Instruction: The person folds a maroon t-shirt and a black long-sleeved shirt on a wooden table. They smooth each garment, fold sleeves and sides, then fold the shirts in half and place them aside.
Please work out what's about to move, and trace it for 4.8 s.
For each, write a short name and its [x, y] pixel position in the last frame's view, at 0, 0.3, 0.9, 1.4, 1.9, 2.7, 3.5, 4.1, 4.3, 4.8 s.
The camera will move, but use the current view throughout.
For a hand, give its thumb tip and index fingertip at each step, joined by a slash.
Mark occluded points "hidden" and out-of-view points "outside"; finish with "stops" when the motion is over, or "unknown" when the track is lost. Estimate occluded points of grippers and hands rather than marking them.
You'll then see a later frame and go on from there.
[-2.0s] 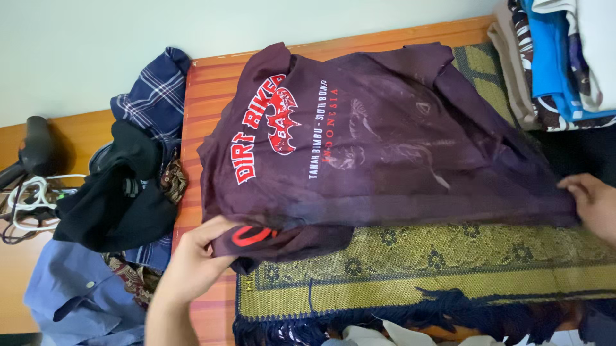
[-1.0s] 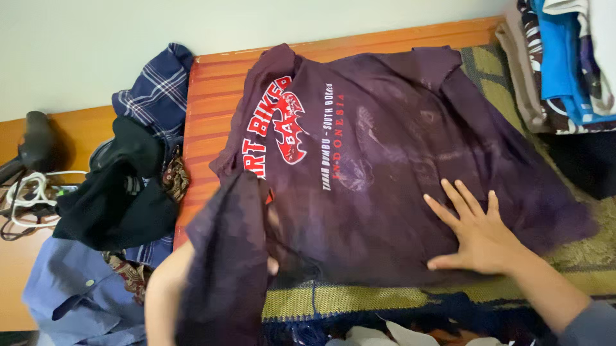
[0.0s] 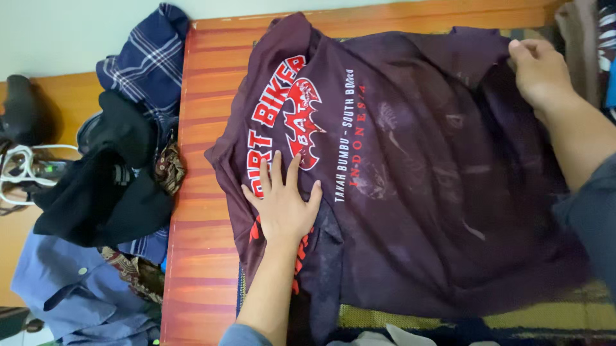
maroon long-sleeved jersey with red lettering: [399, 181] [397, 181] [398, 172] [404, 172] [404, 172] [408, 177] [405, 165] [407, 158] [406, 154] [404, 146]
left hand: [319, 185]/[296, 156] [317, 186]/[296, 157] [317, 184]/[296, 156] [319, 185]/[294, 151] [315, 185]/[289, 152] [303, 270]/[295, 236] [267, 196]/[237, 180] [277, 223]/[270, 215] [258, 213]/[262, 193] [267, 214]/[235, 160]
right hand: [514, 48]/[519, 49] [494, 62]/[503, 72] [487, 84]/[523, 47] [484, 131]/[516, 99] [547, 189]/[583, 160] [543, 230]/[567, 220] [525, 251]/[529, 247] [564, 237]/[549, 208] [583, 228]/[578, 208] [583, 177]/[605, 148]

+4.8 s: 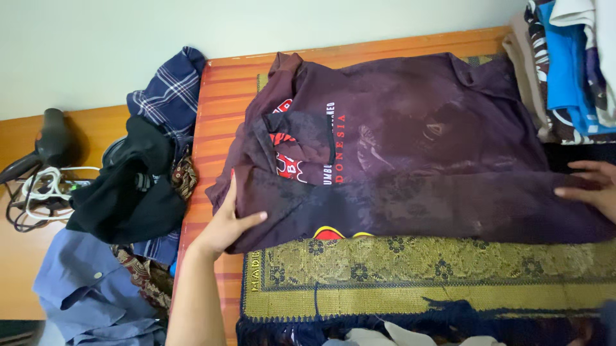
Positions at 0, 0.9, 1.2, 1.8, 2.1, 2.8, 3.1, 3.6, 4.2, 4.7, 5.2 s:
left hand: [262, 216]/[236, 169] [360, 222]/[348, 183] [345, 219]/[333, 181] [295, 195]/[277, 174] [254, 183]/[227, 180] [322, 218]/[301, 187] [329, 217]/[335, 209] [305, 239]/[309, 206] [243, 228]/[234, 218] [225, 239]/[223, 228] [211, 226]/[205, 222]
right hand: [554, 189]/[571, 163] [373, 232]/[364, 195] [413, 216]/[410, 182] [496, 193]/[507, 162] [496, 194]/[508, 164] [489, 190]/[505, 161] [400, 203]/[401, 170] [363, 222]/[349, 197] [461, 185]/[459, 173] [501, 232]/[501, 204] [551, 187]/[567, 190]

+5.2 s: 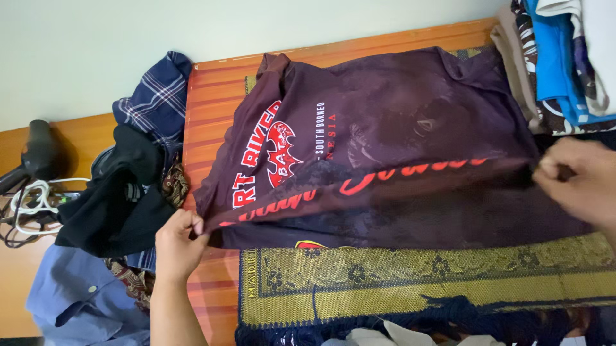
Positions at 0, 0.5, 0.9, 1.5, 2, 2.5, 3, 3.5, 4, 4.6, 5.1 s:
maroon long-sleeved jersey with red lettering: [379, 160] [381, 160] [382, 158] [381, 158] [382, 162] [369, 187] [365, 189] [367, 190] [365, 188] [365, 189] [362, 180]
left hand: [205, 233]/[198, 229] [218, 252]/[215, 239] [220, 247]/[215, 240] [215, 231]/[212, 233] [188, 219]/[189, 211] [165, 251]/[155, 246] [252, 243]/[232, 235] [262, 256]/[253, 242] [254, 226]/[252, 222] [281, 205]/[262, 168] [303, 190]/[288, 163]
right hand: [539, 178]/[555, 181] [502, 230]/[501, 198] [507, 239]/[505, 225] [504, 224]/[520, 207] [489, 252]/[490, 241] [488, 283]/[491, 276] [500, 223]/[501, 198] [516, 221]/[524, 212] [513, 203]/[522, 186] [396, 215]/[392, 178] [396, 174]/[396, 146]

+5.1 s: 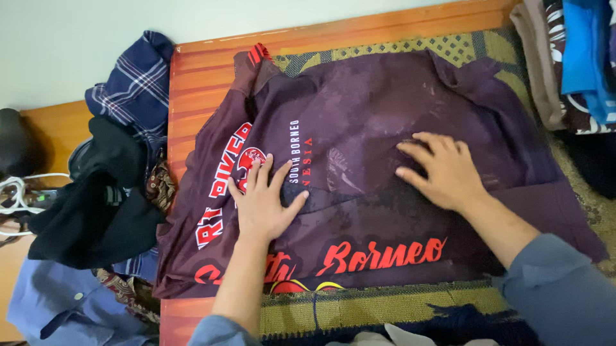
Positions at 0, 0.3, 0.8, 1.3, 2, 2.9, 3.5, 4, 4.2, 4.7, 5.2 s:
maroon long-sleeved jersey with red lettering: [366, 181] [365, 189] [368, 192] [372, 196] [375, 216] [376, 219] [375, 219] [375, 218] [375, 214] [372, 215] [363, 175]
left hand: [302, 192]/[285, 162] [259, 143]/[231, 117] [188, 97]/[191, 98] [193, 112]/[190, 115] [215, 188]/[198, 192] [236, 139]/[228, 140] [283, 237]/[287, 224] [243, 229]/[240, 216] [221, 187]/[205, 169] [199, 170]/[192, 163] [176, 147]/[166, 151]
right hand: [403, 173]/[404, 142] [448, 125]/[444, 89] [514, 82]/[514, 71] [535, 112]/[542, 91] [555, 210]/[542, 170] [402, 181]/[412, 145] [337, 200]/[317, 166] [408, 244]/[402, 213] [489, 149]/[495, 130] [536, 121]/[538, 117] [524, 54]/[527, 41]

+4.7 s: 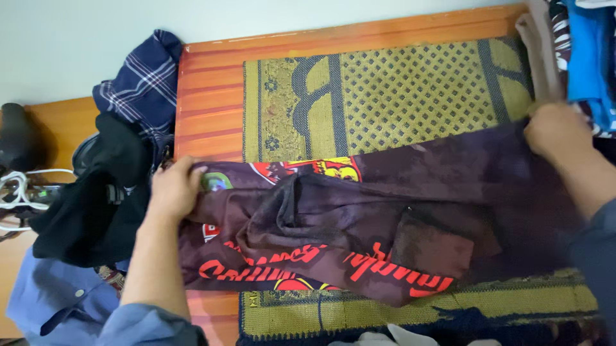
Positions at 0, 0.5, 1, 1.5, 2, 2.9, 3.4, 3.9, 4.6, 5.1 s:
maroon long-sleeved jersey with red lettering: [373, 213] [364, 173] [354, 171] [354, 168] [352, 167] [350, 171] stops
left hand: [203, 168]/[196, 161] [180, 145]/[170, 148] [240, 160]/[215, 134] [291, 163]/[261, 136] [227, 189]/[199, 165] [141, 161]/[148, 151] [221, 143]/[195, 125] [322, 180]/[296, 149] [320, 188]/[298, 155] [309, 213]/[293, 180]
right hand: [537, 120]/[539, 116] [525, 53]/[528, 40] [443, 97]/[461, 68] [391, 131]/[407, 91] [419, 142]/[436, 105] [423, 141]/[439, 105] [419, 142]/[438, 104] [366, 180]/[378, 134] [370, 176]/[380, 137] [373, 175]/[382, 139]

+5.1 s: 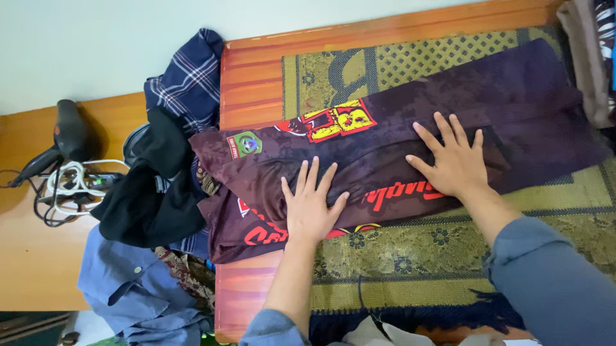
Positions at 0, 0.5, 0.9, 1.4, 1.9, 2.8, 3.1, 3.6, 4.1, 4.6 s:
left hand: [348, 195]/[333, 162] [345, 196]/[332, 166] [345, 195]/[331, 165] [320, 183]/[308, 164] [294, 192]/[294, 171] [262, 175]/[263, 181] [267, 147]/[261, 151] [262, 152]/[246, 157] [307, 153]/[297, 135] [341, 182]/[344, 170]
right hand: [410, 160]/[419, 124] [404, 173]/[419, 134] [413, 188]/[442, 151] [477, 148]/[476, 149] [599, 8]/outside [494, 132]/[509, 121] [554, 56]/[562, 49] [522, 99]/[529, 94] [478, 112]/[496, 86] [438, 129]/[451, 98]

